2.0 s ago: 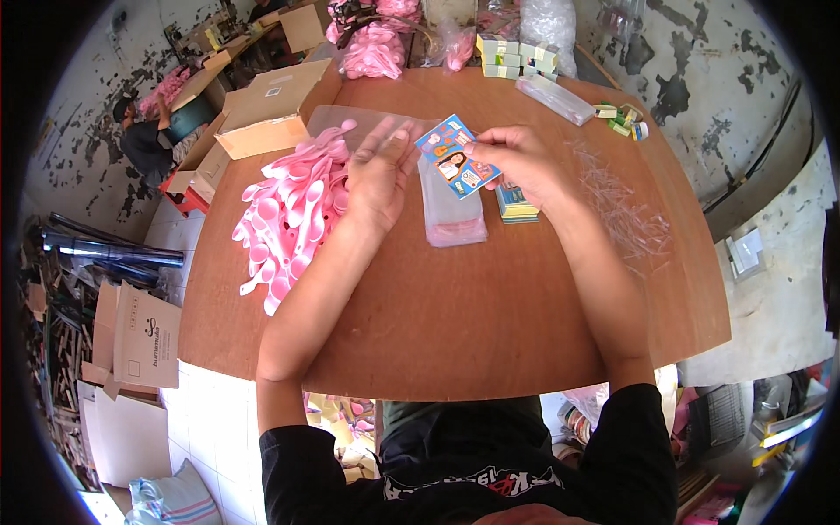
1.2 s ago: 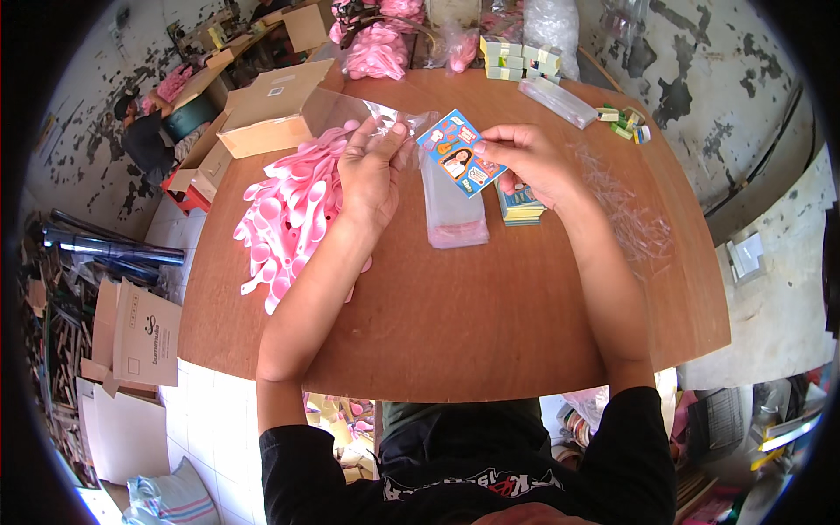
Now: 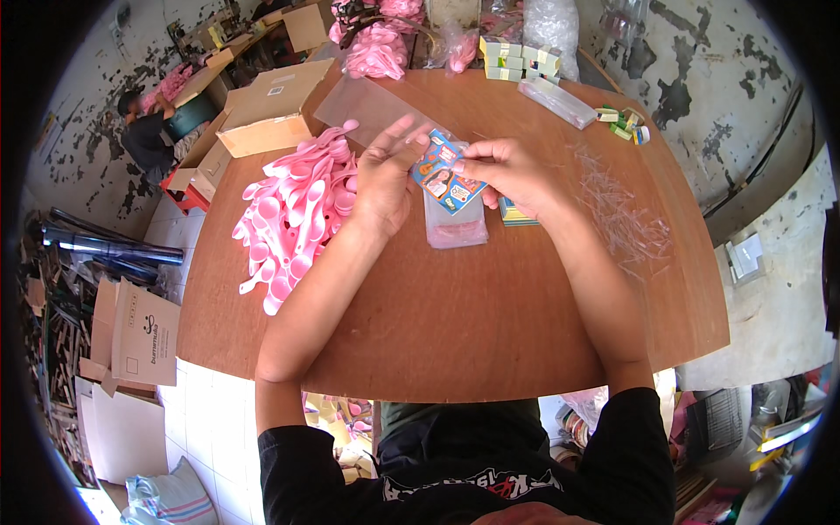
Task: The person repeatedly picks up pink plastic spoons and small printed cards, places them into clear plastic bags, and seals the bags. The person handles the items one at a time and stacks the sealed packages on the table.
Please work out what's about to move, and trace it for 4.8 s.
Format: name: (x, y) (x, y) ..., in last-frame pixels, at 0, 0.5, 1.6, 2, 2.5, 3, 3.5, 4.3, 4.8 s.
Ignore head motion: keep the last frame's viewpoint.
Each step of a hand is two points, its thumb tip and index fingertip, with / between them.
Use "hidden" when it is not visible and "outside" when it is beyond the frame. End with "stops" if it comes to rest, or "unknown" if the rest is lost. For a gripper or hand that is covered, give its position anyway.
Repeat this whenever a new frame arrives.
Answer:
blue printed card: (449, 172) (420, 148) (416, 153) (401, 151) (305, 121) (301, 120) (272, 125) (383, 148) (466, 194)
clear plastic bag: (378, 118) (387, 130) (409, 150) (414, 159) (340, 140) (342, 135) (315, 132) (411, 144) (455, 161)
pink plastic spoon: hidden hidden hidden hidden hidden hidden (385, 181) (421, 143) (447, 159)
left hand: (423, 136)/(413, 120) (419, 135)/(421, 127) (406, 136)/(420, 119) (420, 144)/(426, 121) (310, 108)/(320, 95) (301, 105)/(307, 95) (276, 112)/(278, 101) (374, 115)/(399, 128) (459, 147)/(464, 121)
right hand: (456, 165)/(454, 168) (451, 164)/(446, 146) (446, 164)/(439, 158) (435, 171)/(436, 175) (422, 186)/(421, 178) (352, 252)/(343, 240) (421, 197)/(419, 195) (454, 130)/(452, 132) (473, 119)/(482, 135)

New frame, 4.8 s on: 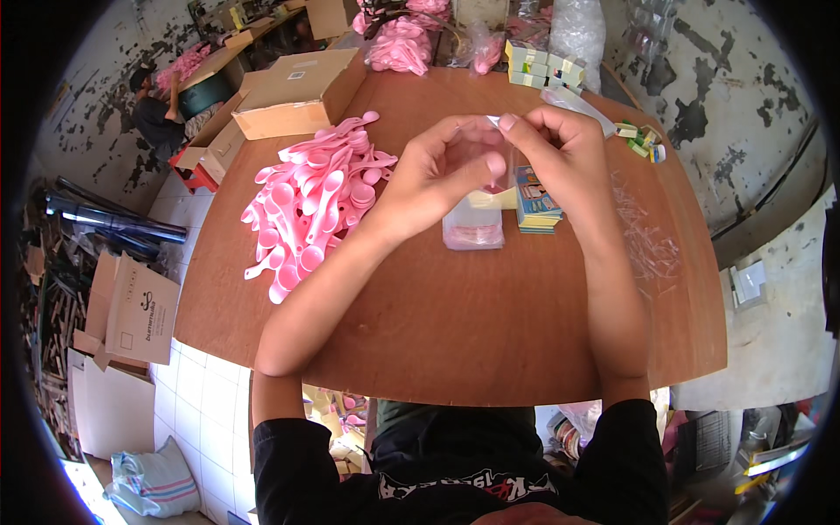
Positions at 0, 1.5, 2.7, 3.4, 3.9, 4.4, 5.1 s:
blue printed card: (491, 198) (450, 211) (489, 198) (489, 211) (488, 208) (387, 390) hidden
clear plastic bag: (483, 164) (471, 171) (498, 165) (489, 190) (488, 188) (402, 376) hidden
pink plastic spoon: (475, 161) (463, 163) (478, 149) (474, 154) (473, 152) (385, 356) hidden
clear plastic bag: hidden hidden hidden hidden hidden (502, 194) (474, 196)
left hand: (489, 151)/(494, 124) (468, 128)/(474, 120) (487, 161)/(493, 153) (452, 135)/(474, 129) (447, 139)/(464, 141) (380, 388)/(402, 358) (399, 459)/(416, 442)
right hand: (505, 124)/(511, 141) (645, 178)/(638, 176) (523, 137)/(512, 130) (536, 146)/(515, 139) (536, 156)/(515, 146) (547, 155)/(544, 96) (473, 221)/(473, 213)

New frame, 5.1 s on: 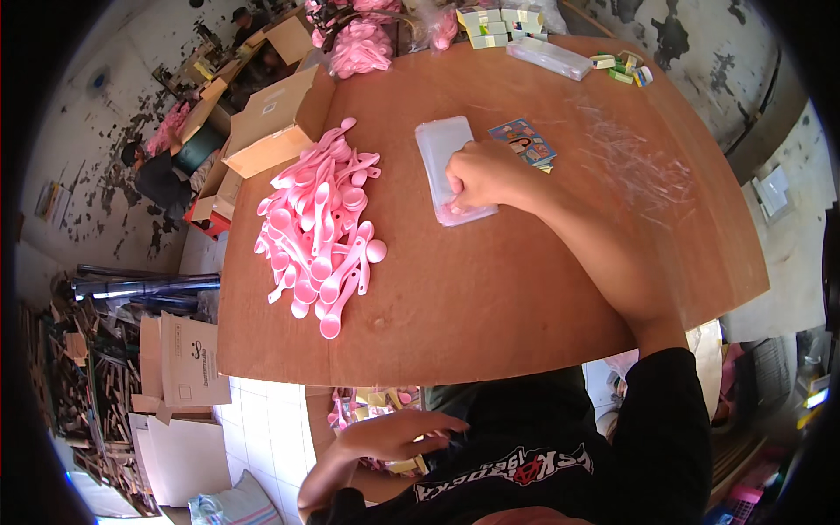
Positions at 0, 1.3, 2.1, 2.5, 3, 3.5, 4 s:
blue printed card: (522, 142) (521, 144) (471, 163) (453, 155) (448, 158) (440, 161) (441, 151)
clear plastic bag: (454, 169) (435, 164) (414, 159) (415, 158) (413, 156) (407, 158) (416, 155)
left hand: (441, 443)/(456, 423) (438, 158)/(443, 150) (404, 144)/(413, 136) (411, 143)/(424, 137) (422, 143)/(439, 142) (419, 145)/(439, 143) (404, 142)/(433, 134)
right hand: (464, 194)/(463, 185) (521, 149)/(545, 146) (475, 154)/(480, 154) (456, 145)/(461, 150) (447, 144)/(454, 151) (443, 147)/(447, 152) (444, 137)/(446, 144)

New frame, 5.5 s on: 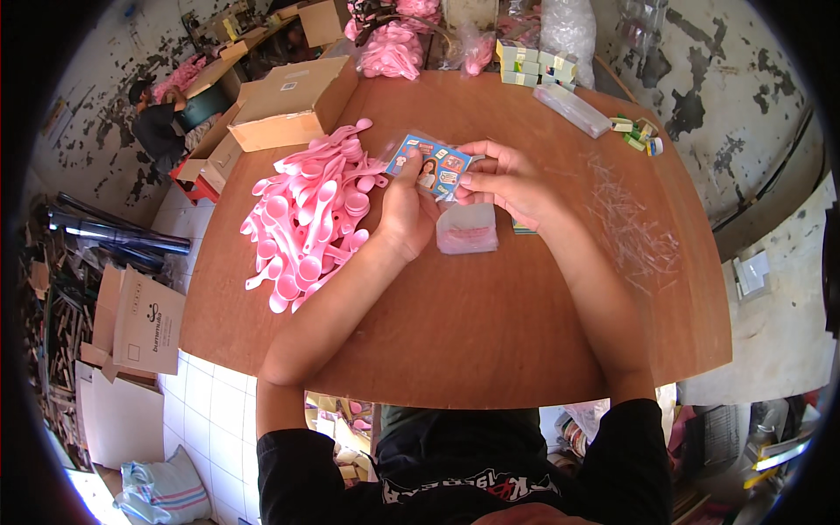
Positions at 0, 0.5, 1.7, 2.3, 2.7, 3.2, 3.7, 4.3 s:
blue printed card: (429, 167) (428, 164) (413, 156) (333, 126) (319, 124) (325, 126) (330, 127) (338, 110)
clear plastic bag: (423, 165) (427, 164) (419, 163) (370, 154) (357, 145) (364, 151) (368, 154) (380, 137)
left hand: (413, 151)/(441, 148) (416, 153)/(448, 151) (415, 147)/(432, 127) (338, 119)/(350, 100) (315, 112)/(325, 98) (325, 115)/(334, 100) (328, 107)/(341, 101) (335, 85)/(348, 86)
right hand: (462, 174)/(456, 156) (462, 175)/(455, 162) (447, 177)/(442, 175) (435, 193)/(438, 181) (365, 275)/(348, 265) (358, 296)/(351, 286) (372, 298)/(371, 292) (491, 159)/(470, 170)

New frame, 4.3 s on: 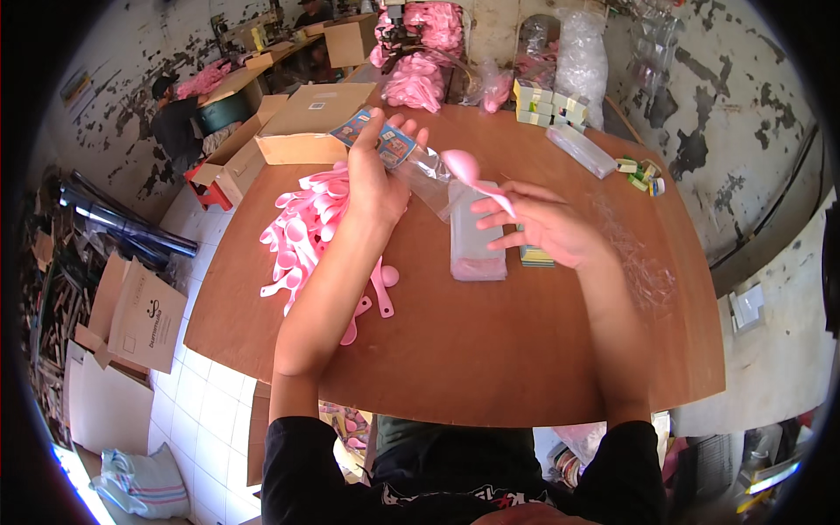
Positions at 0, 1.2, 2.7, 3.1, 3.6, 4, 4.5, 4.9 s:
blue printed card: (375, 136) (399, 160) (422, 176) (446, 187) (544, 249) (494, 279) (491, 277) (490, 285)
clear plastic bag: (411, 167) (424, 176) (447, 183) (469, 191) (553, 225) (513, 248) (509, 253) (510, 266)
pink plastic spoon: (476, 181) (463, 248) (456, 188) (472, 188) (547, 226) (508, 234) (511, 243) (505, 232)
left hand: (375, 113)/(386, 115) (377, 131)/(397, 143) (399, 136)/(413, 154) (425, 140)/(447, 157) (487, 177)/(492, 159) (519, 194)/(526, 205) (523, 205)/(529, 204) (523, 227)/(531, 204)
right hand: (511, 195)/(491, 204) (481, 241)/(479, 232) (501, 201)/(497, 192) (509, 194)/(509, 183) (558, 182)/(557, 159) (551, 182)/(554, 168) (545, 197)/(545, 188) (540, 206)/(543, 200)

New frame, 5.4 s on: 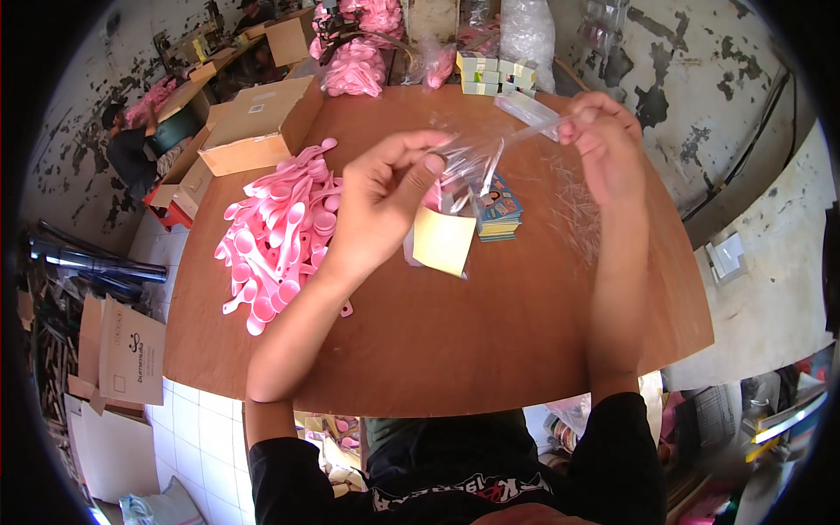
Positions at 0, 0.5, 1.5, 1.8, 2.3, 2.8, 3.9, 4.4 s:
blue printed card: (442, 241) (419, 218) (454, 217) (456, 221) (441, 220) hidden hidden hidden
clear plastic bag: (453, 203) (434, 182) (453, 187) (455, 204) (443, 200) hidden hidden hidden
pink plastic spoon: (434, 196) (423, 184) (436, 160) (437, 168) (431, 159) hidden hidden hidden
left hand: (434, 163)/(444, 143) (429, 152)/(430, 149) (423, 147)/(437, 136) (415, 155)/(434, 148) (438, 179)/(429, 147) (372, 479)/(387, 462) (320, 435)/(310, 426) (330, 437)/(326, 431)
right hand: (581, 117)/(570, 111) (597, 129)/(591, 112) (481, 145)/(471, 137) (497, 160)/(480, 156) (476, 195)/(476, 167) (495, 127)/(490, 122) (520, 181)/(505, 168) (499, 160)/(485, 147)

